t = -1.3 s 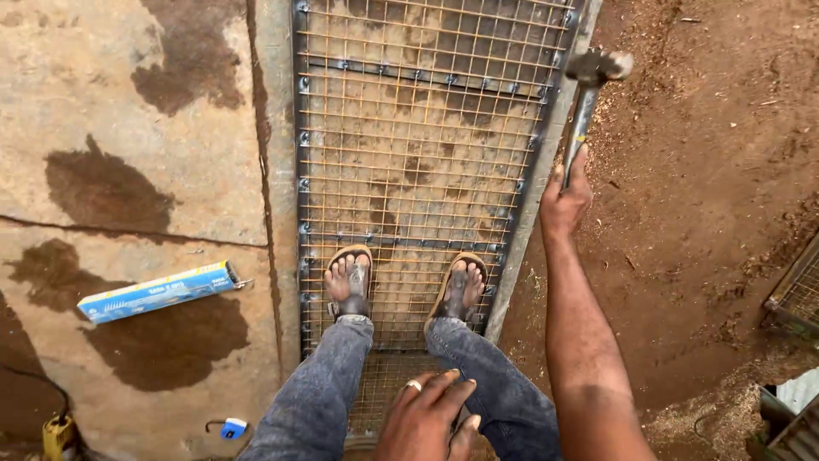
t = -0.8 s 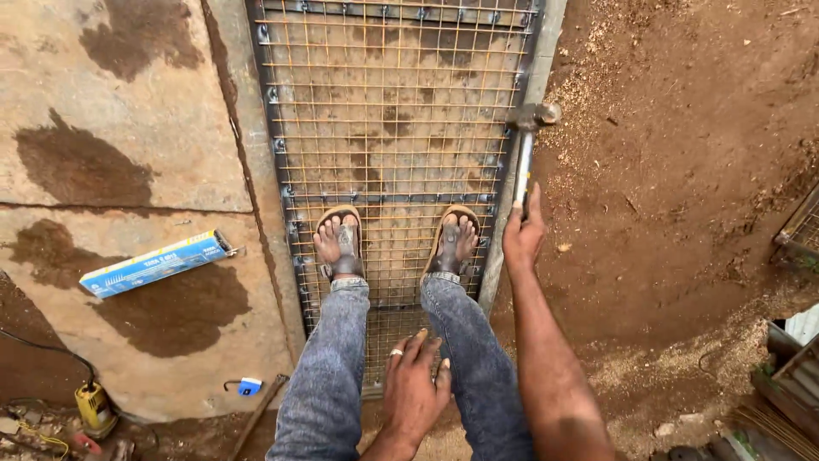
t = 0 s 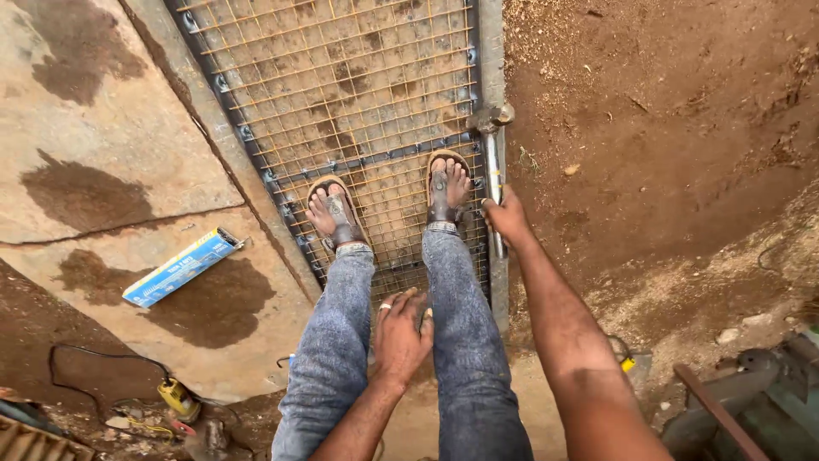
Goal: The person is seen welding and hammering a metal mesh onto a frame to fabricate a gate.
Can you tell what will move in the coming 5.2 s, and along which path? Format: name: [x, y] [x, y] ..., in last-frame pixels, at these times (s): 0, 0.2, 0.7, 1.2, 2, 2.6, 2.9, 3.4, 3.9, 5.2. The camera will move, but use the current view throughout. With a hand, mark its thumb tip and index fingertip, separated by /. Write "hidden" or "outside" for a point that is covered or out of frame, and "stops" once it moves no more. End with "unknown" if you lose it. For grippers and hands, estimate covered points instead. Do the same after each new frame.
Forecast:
hammer with steel handle: [493, 166] [513, 180] [460, 209] [483, 239] [480, 297] [471, 330] [466, 329] [458, 350] [470, 356] [480, 351]
left hand: [428, 321]/[422, 300] [422, 330]/[417, 310] [443, 341]/[438, 323] [449, 355]/[444, 339] [449, 355]/[445, 339] [448, 361]/[446, 348] [448, 363]/[446, 350] [451, 365]/[447, 353] [452, 360]/[450, 347] [471, 441]/[466, 420]
right hand: [493, 203]/[499, 191] [497, 226]/[503, 218] [461, 245]/[466, 236] [475, 265]/[482, 260] [469, 318]/[476, 315] [462, 336]/[468, 333] [454, 337]/[456, 338] [440, 351]/[441, 355] [459, 345]/[457, 346] [477, 379]/[478, 378]

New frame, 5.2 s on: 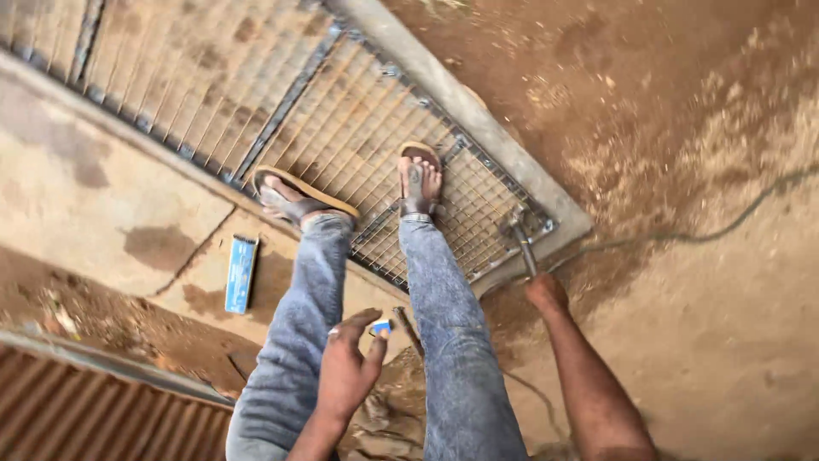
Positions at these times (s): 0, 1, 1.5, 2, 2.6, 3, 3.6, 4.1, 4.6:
hammer with steel handle: [526, 252] [565, 278] [547, 316] [526, 385] [447, 294] [445, 292] [364, 322] stops
left hand: [380, 338]/[373, 317] outside outside outside/[462, 455] [487, 388]/[474, 374] [483, 383]/[471, 370] [473, 386]/[467, 376] [487, 382]/[479, 368] [490, 386]/[483, 371]
right hand: [530, 284]/[537, 284] [575, 323]/[578, 331] [563, 358]/[576, 362] [529, 439]/[519, 415] [436, 323]/[435, 307] [433, 319]/[436, 305] [384, 343]/[372, 339] [443, 284]/[432, 275] [447, 284]/[438, 275]

